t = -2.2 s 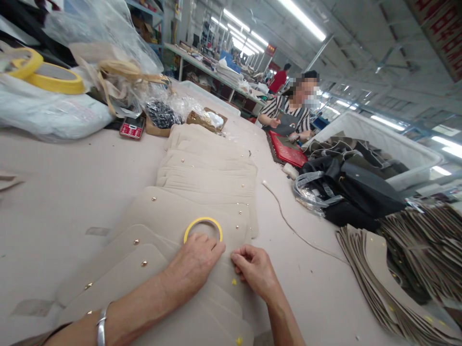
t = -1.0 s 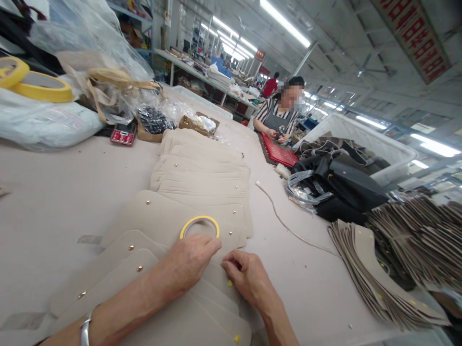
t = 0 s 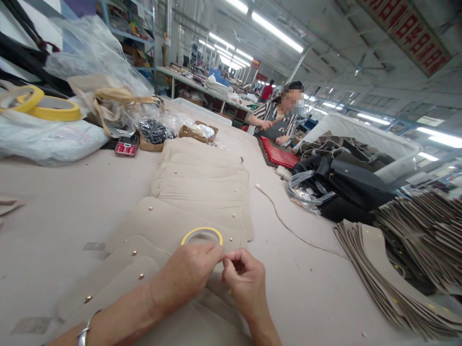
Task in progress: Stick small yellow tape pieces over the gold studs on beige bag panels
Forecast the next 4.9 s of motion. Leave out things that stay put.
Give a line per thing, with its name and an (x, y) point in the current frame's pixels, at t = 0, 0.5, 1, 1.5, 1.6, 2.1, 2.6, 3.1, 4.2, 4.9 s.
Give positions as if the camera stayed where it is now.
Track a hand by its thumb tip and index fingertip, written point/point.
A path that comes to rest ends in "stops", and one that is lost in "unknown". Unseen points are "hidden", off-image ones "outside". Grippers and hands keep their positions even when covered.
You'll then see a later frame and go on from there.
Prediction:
yellow tape roll: (202, 245) (203, 244) (200, 246) (197, 247) (195, 244) (190, 225) (186, 228) (187, 230) (184, 235) (185, 238)
small yellow tape piece: hidden (231, 239) hidden hidden hidden hidden (225, 268) (225, 268) hidden hidden
left hand: (214, 259)/(215, 271) (213, 264)/(214, 266) (207, 264)/(210, 269) (203, 262)/(210, 267) (203, 257)/(208, 263) (202, 239)/(204, 242) (195, 243)/(198, 247) (198, 244)/(198, 250) (196, 262)/(201, 261) (208, 258)/(204, 259)
right hand: (226, 259)/(223, 263) (232, 237)/(232, 245) (232, 238)/(233, 235) (232, 242)/(227, 243) (231, 239)/(226, 241) (228, 264)/(223, 270) (237, 296)/(235, 263) outside/(248, 304) (217, 284)/(223, 264) (201, 259)/(202, 228)

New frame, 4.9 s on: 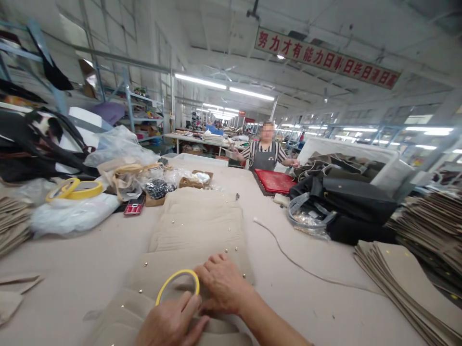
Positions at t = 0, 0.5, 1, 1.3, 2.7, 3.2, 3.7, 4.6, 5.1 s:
yellow tape roll: (178, 292) (179, 294) (188, 284) (190, 285) (178, 303) (187, 307) (189, 304) hidden hidden
left hand: (201, 314)/(197, 316) (207, 318)/(199, 318) (204, 299)/(205, 304) (201, 303)/(208, 306) (186, 325)/(200, 314) (195, 330)/(208, 324) (195, 328)/(210, 325) unknown
right hand: (196, 318)/(197, 278) (207, 320)/(217, 279) (245, 277)/(242, 264) (241, 263)/(239, 254) unknown

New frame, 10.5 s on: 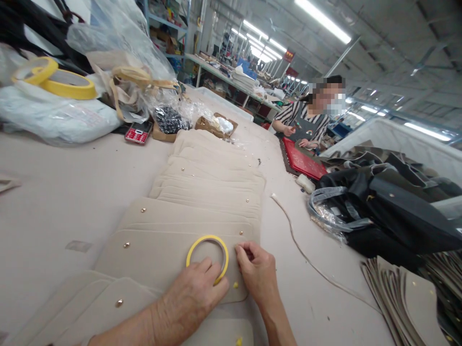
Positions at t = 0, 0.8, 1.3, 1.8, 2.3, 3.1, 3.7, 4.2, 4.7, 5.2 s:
yellow tape roll: (207, 260) (206, 259) (191, 232) (195, 228) (189, 228) (195, 228) (200, 237) (207, 256) (213, 255) (218, 255)
beige studded bag panel: (172, 263) (172, 263) (172, 263) (185, 257) (179, 246) (174, 330) hidden hidden hidden hidden
left hand: (221, 285)/(217, 292) (218, 286)/(216, 291) (205, 243)/(212, 241) (203, 244)/(213, 240) (195, 243)/(213, 237) (207, 247)/(213, 245) (208, 254)/(218, 257) (217, 270)/(238, 245) unknown
right hand: (240, 247)/(235, 254) (240, 247)/(235, 253) (259, 247)/(250, 236) (249, 253)/(242, 245) (242, 250)/(237, 245) (238, 305)/(230, 313) (253, 277)/(244, 263) (243, 274)/(235, 263) unknown

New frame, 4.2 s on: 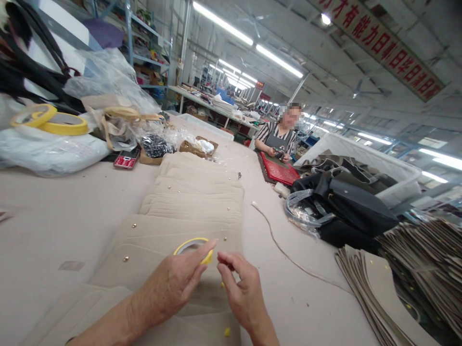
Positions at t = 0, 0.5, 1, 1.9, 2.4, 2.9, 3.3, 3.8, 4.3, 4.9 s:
yellow tape roll: (193, 254) (198, 253) (202, 252) (197, 259) (196, 258) (196, 260) (202, 256) (201, 262) (197, 257) (192, 251)
small yellow tape piece: hidden hidden hidden (229, 267) (229, 268) (228, 276) (226, 283) stops

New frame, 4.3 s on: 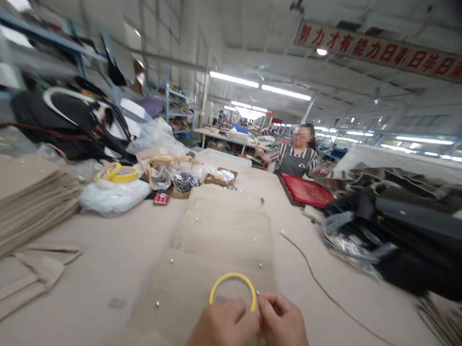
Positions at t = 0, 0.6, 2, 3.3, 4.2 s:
yellow tape roll: (226, 301) (221, 294) (209, 268) (223, 282) (231, 298)
small yellow tape piece: hidden (256, 294) (259, 305) hidden hidden

